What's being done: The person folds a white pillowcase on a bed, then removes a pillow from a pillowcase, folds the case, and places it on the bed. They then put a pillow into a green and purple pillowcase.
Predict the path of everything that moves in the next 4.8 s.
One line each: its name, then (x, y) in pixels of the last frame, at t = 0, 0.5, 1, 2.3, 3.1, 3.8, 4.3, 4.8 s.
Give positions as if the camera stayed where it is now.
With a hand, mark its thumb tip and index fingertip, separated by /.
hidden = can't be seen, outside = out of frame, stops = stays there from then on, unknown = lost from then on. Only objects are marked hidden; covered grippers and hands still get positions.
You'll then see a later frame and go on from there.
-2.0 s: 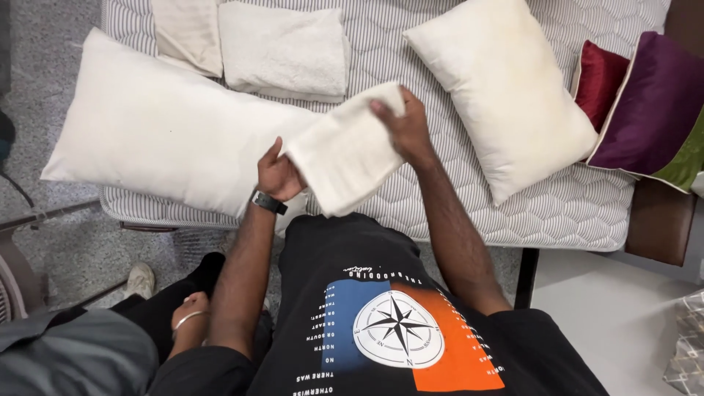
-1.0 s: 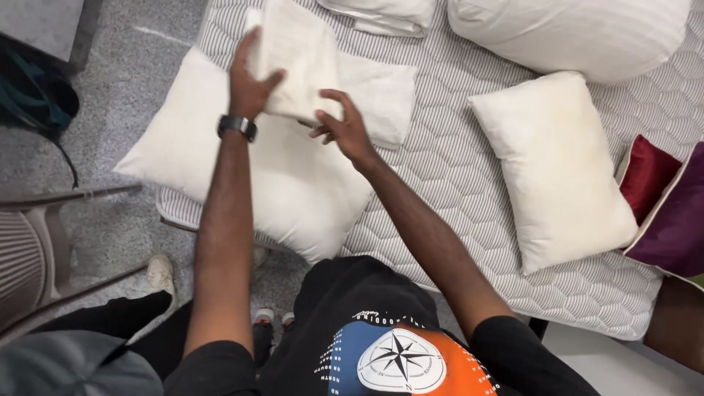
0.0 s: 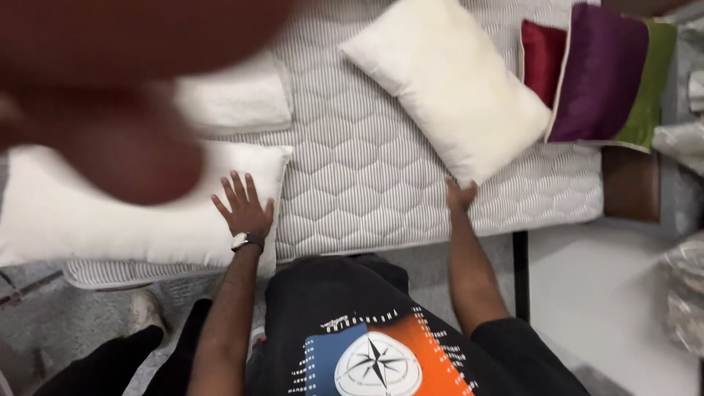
cream bed pillow: (445, 88) (451, 84) (380, 133) (382, 145) (382, 159) (397, 172) (423, 209) (415, 182)
left hand: (270, 200)/(246, 173) (281, 214)/(261, 182) (315, 181)/(322, 182) (333, 224)/(312, 211) (351, 230)/(338, 216) (328, 212)/(270, 185) (340, 227)/(326, 200) (336, 206)/(310, 177)
right hand: (441, 174)/(473, 174) (465, 167)/(471, 164) (336, 222)/(330, 217) (411, 185)/(430, 183) (411, 195)/(416, 185) (450, 212)/(450, 203) (470, 220)/(466, 202) (516, 168)/(537, 166)

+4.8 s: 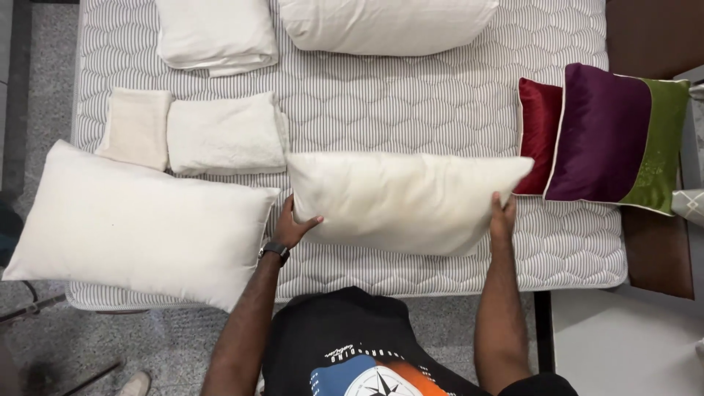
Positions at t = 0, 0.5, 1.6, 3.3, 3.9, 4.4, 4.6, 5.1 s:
cream bed pillow: (403, 202) (386, 175) (395, 92) stops
purple and green cushion cover: (616, 137) (616, 137) (616, 137) (616, 137) (616, 137) (617, 112) (497, 122) (417, 204)
left hand: (323, 220)/(302, 193) (320, 221)/(292, 203) (303, 149)/(276, 142) (354, 246)/(321, 236) (492, 234)/(479, 229) (416, 247)/(409, 244) (408, 233)/(400, 225) (396, 233)/(376, 223)
right hand: (497, 191)/(519, 190) (462, 203)/(483, 200) (487, 136)/(496, 139) (511, 272)/(508, 273) outside/(670, 177) (643, 169)/(643, 146) (509, 193)/(518, 181) (434, 236)/(425, 223)

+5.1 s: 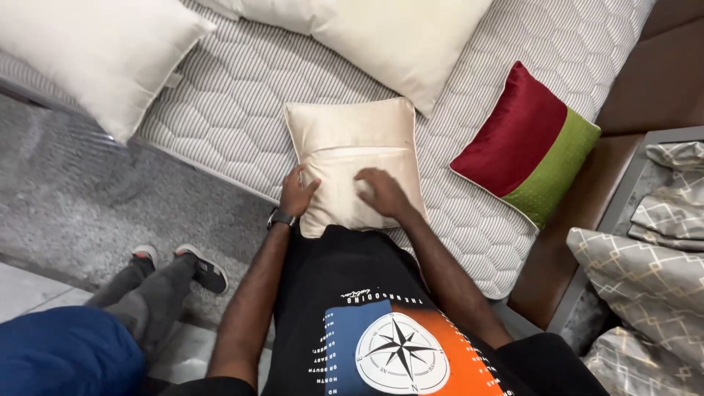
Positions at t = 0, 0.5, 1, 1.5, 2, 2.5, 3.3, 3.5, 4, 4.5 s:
purple and green cushion cover: (354, 163) (348, 166) (349, 172) (348, 180) (352, 185) (349, 101) (360, 103) stops
small white cushion insert: hidden (345, 152) (353, 160) (352, 165) (357, 168) (346, 151) (353, 152) (353, 152) (346, 156) (350, 149)
left hand: (322, 182)/(305, 165) (331, 169)/(316, 151) (341, 182)/(311, 145) (329, 189)/(312, 148) (328, 188)/(321, 152) (325, 129)/(304, 106) (337, 110)/(328, 118) (336, 111)/(326, 122) (331, 114)/(319, 124) (334, 131)/(327, 125)
right hand: (358, 197)/(355, 181) (357, 171)/(370, 145) (359, 183)/(395, 147) (369, 191)/(390, 152) (382, 183)/(389, 164) (370, 164)/(376, 153) (365, 181)/(377, 167) (360, 185)/(377, 164) (358, 169)/(359, 132) (368, 147)/(363, 115)

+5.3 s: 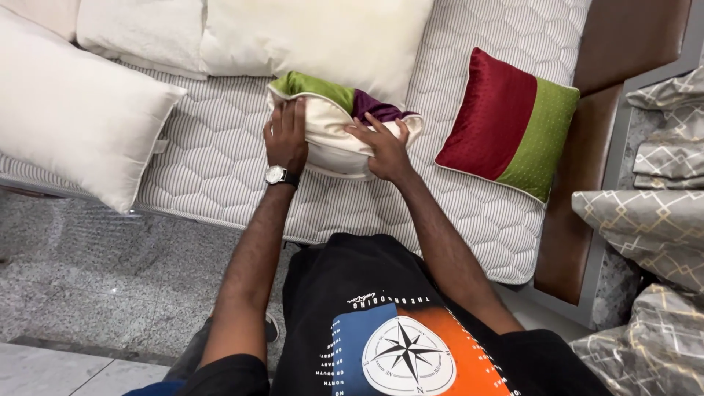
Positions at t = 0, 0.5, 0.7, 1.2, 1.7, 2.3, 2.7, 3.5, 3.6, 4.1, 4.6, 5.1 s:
purple and green cushion cover: (341, 118) (340, 116) (342, 119) (345, 119) (342, 127) (349, 132) (342, 130) (340, 134) (339, 134) (343, 126) (338, 137) (328, 156)
small white cushion insert: (337, 162) (339, 159) (344, 161) (344, 161) (346, 168) (340, 174) (328, 178) (333, 175) (333, 175) (333, 167) (336, 178) (335, 194)
left hand: (296, 125)/(300, 97) (303, 119)/(306, 112) (311, 127)/(319, 124) (305, 145)/(317, 126) (316, 137)/(320, 130) (312, 148)/(318, 145) (314, 151)/(309, 129) (313, 146)/(309, 139) (309, 149)/(306, 136) (295, 147)/(287, 138) (292, 155)/(294, 160) (293, 166)/(288, 173)
right hand: (377, 155)/(346, 126) (374, 147)/(346, 123) (379, 149)/(356, 129) (386, 144)/(362, 129) (382, 148)/(368, 145) (378, 146)/(367, 139) (337, 147)/(334, 129) (339, 147)/(339, 130) (344, 146)/(343, 129) (383, 142)/(394, 108) (372, 147)/(367, 133) (362, 170)/(361, 171)

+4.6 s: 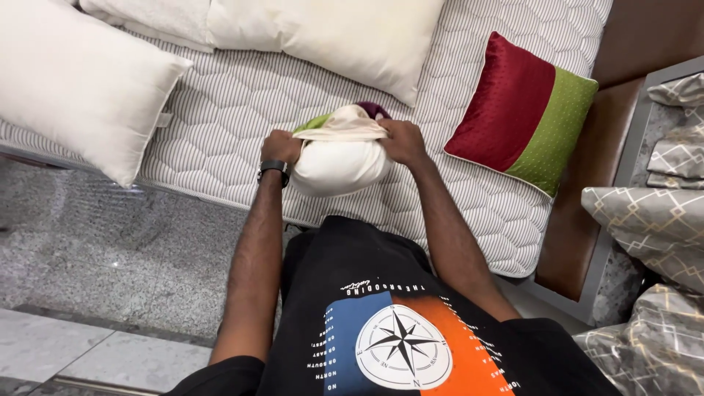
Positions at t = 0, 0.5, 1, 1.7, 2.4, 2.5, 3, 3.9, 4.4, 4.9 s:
purple and green cushion cover: (343, 124) (332, 143) (335, 122) (326, 117) (328, 103) (328, 105) (323, 124) (326, 127) (361, 152) (381, 121)
small white cushion insert: (339, 166) (336, 182) (341, 163) (365, 128) (361, 126) (363, 128) (365, 132) (363, 150) (394, 199) (387, 176)
left hand: (295, 140)/(297, 146) (296, 152)/(290, 159) (299, 139)/(292, 142) (311, 141)/(303, 133) (304, 135)/(306, 137) (302, 134)/(304, 134) (301, 133)/(302, 133) (302, 139)/(297, 143) (409, 168)/(401, 128) (373, 116)/(373, 120)
right hand: (377, 137)/(373, 122) (365, 160)/(363, 161) (363, 131)/(370, 97) (336, 148)/(326, 133) (328, 139)/(314, 132) (329, 140)/(314, 134) (333, 151)/(325, 152) (330, 187)/(335, 180) (426, 134)/(432, 127) (408, 134)/(430, 125)

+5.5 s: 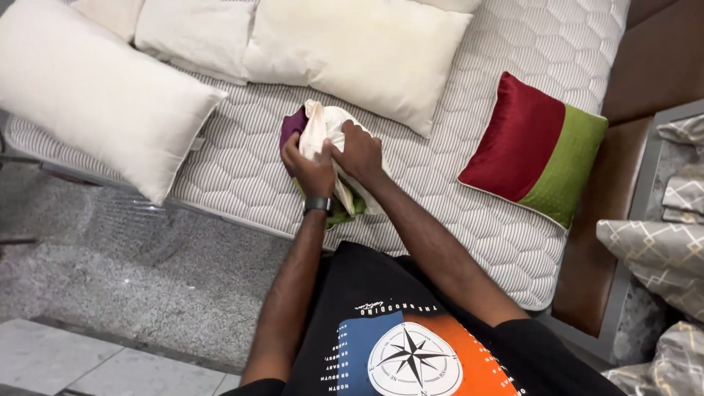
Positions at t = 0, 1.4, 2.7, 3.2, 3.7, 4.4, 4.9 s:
purple and green cushion cover: (308, 137) (314, 170) (347, 169) (348, 186) (344, 172) (354, 162) (374, 158)
small white cushion insert: (347, 148) (344, 125) (352, 128) (339, 134) (366, 117) (377, 111) (394, 109)
left hand: (324, 141)/(294, 135) (297, 138)/(294, 133) (332, 185)/(335, 164) (304, 176)/(302, 174) (331, 154)/(318, 133) (357, 163)/(354, 131) (384, 154)/(384, 125)
right hand: (329, 146)/(344, 130) (371, 152)/(383, 123) (379, 176)/(377, 166) (375, 201)/(385, 168) (342, 177)/(348, 177) (356, 163)/(364, 125) (390, 154)/(392, 135)

